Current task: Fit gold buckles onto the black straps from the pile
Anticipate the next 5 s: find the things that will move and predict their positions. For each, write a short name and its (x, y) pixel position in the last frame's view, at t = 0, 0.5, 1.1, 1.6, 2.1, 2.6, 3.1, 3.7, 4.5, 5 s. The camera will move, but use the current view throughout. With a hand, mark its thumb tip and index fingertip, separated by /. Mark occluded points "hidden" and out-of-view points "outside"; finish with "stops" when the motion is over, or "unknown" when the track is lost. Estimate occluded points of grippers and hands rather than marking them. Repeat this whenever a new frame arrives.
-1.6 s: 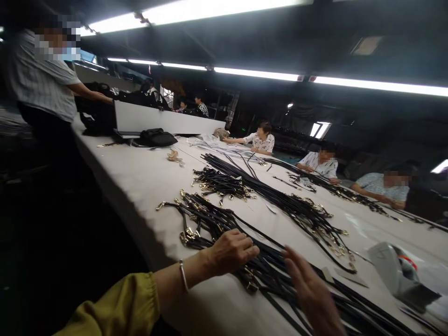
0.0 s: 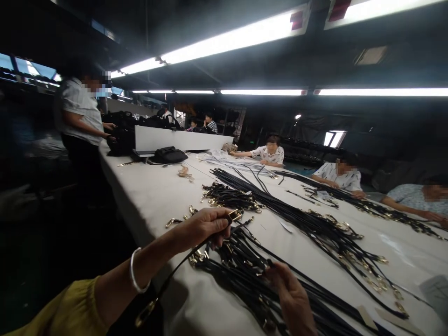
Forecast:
short black strap with gold buckle and clasp: (190, 254) (231, 280) (204, 309) outside outside outside outside outside outside outside
long black strap: (277, 280) (299, 325) outside outside outside outside outside outside outside outside
left hand: (233, 222)/(236, 223) (260, 282)/(267, 275) (276, 308)/(282, 274) (279, 305)/(284, 305) (300, 321)/outside (302, 335)/outside outside/(298, 331) (290, 335)/(291, 316) (291, 332)/(294, 310) unknown
right hand: (271, 270)/(270, 264) (274, 283)/(265, 286) (275, 279)/(276, 266) (280, 285)/(280, 275) (336, 292)/(333, 287) (313, 327)/(305, 325) (320, 327)/(314, 329) (309, 335)/(298, 326) (290, 320)/(279, 308) (268, 312)/(266, 297)

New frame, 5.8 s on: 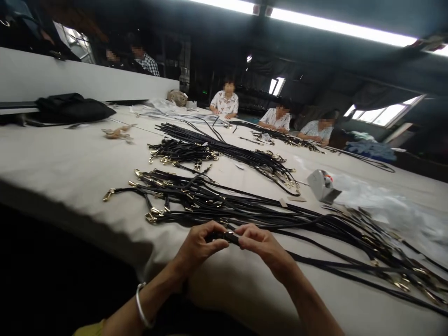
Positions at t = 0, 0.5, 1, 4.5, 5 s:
left hand: (231, 240)/(228, 234) (234, 254)/(233, 244) (225, 248)/(227, 244) unknown
right hand: (242, 238)/(247, 250) (234, 244)/(239, 254) (226, 247)/(233, 253) unknown

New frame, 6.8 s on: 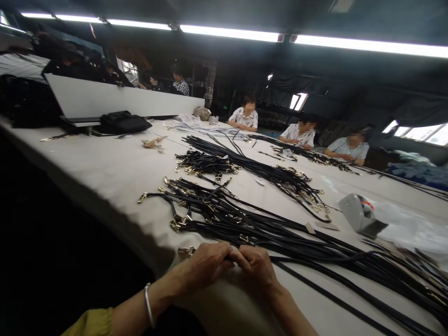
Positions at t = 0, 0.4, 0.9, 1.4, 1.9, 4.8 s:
short black strap with gold buckle and clasp: hidden (219, 188) (223, 182) (240, 196) (246, 194) (216, 233)
long black strap: hidden hidden hidden hidden (300, 201) (245, 276)
right hand: (232, 250)/(240, 267) (245, 244)/(249, 227) (246, 241)/(247, 222) (263, 213)/(262, 210) (304, 205)/(306, 204) (226, 222)/(220, 221)

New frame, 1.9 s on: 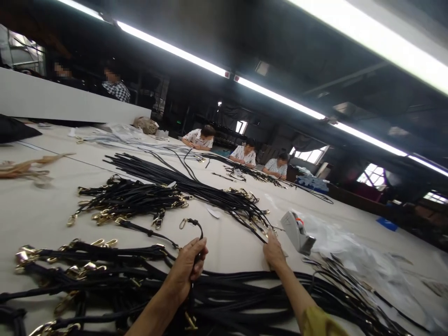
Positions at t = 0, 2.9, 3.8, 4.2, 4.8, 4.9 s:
short black strap with gold buckle and clasp: (197, 254) outside outside outside outside outside
long black strap: (255, 233) outside outside outside outside outside
left hand: (207, 237)/(204, 250) outside outside/(99, 330) outside outside outside
right hand: (260, 238)/(261, 235) outside outside outside outside outside

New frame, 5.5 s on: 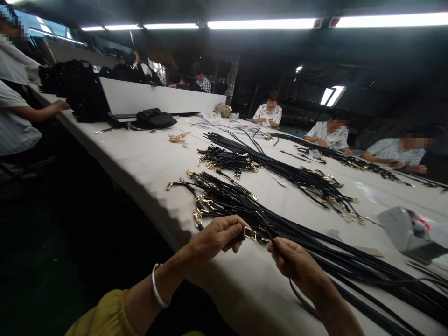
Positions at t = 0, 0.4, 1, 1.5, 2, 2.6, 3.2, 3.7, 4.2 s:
short black strap with gold buckle and clasp: (223, 233) (229, 249) (227, 260) (230, 263) (253, 269) (255, 266) hidden hidden hidden
long black strap: (295, 291) (312, 301) (316, 317) (324, 326) (322, 322) (329, 322) (338, 320) (286, 256) (270, 252)
left hand: (247, 224)/(249, 235) (259, 238)/(263, 245) (278, 263)/(280, 263) (278, 263)/(276, 271) (276, 265)/(276, 273) (279, 260)/(282, 261) (274, 258)/(278, 248) (289, 258)/(290, 239) unknown
right hand: (276, 238)/(269, 252) (270, 244)/(264, 260) (309, 230)/(279, 222) (334, 245)/(307, 233) (296, 261)/(290, 259) (293, 259)/(288, 262) (281, 270)/(275, 259) (288, 251)/(274, 247) (277, 248)/(273, 235)

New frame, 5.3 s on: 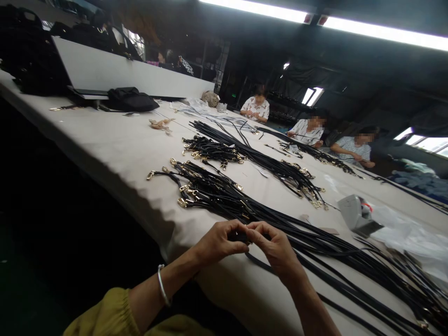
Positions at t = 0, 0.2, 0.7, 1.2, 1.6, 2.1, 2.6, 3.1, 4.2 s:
short black strap with gold buckle and clasp: (234, 238) (217, 251) (212, 257) (219, 254) (217, 266) (217, 247) (211, 231) (212, 241) hidden
long black strap: (270, 269) (273, 274) (310, 294) (287, 278) (256, 283) (297, 258) (309, 255) (291, 247) (267, 249)
left hand: (250, 250)/(251, 238) (243, 246)/(246, 234) (238, 228)/(239, 225) (246, 236)/(241, 230) (244, 238)/(244, 230) (215, 200)/(218, 195) (219, 203)/(225, 195) (230, 210)/(237, 209) unknown
right hand: (249, 230)/(252, 240) (258, 225)/(254, 233) (241, 236)/(239, 226) (251, 221)/(249, 227) (256, 228)/(252, 219) (261, 239)/(261, 234) (270, 233)/(272, 219) (257, 210)/(257, 211) (249, 239)/(245, 240)

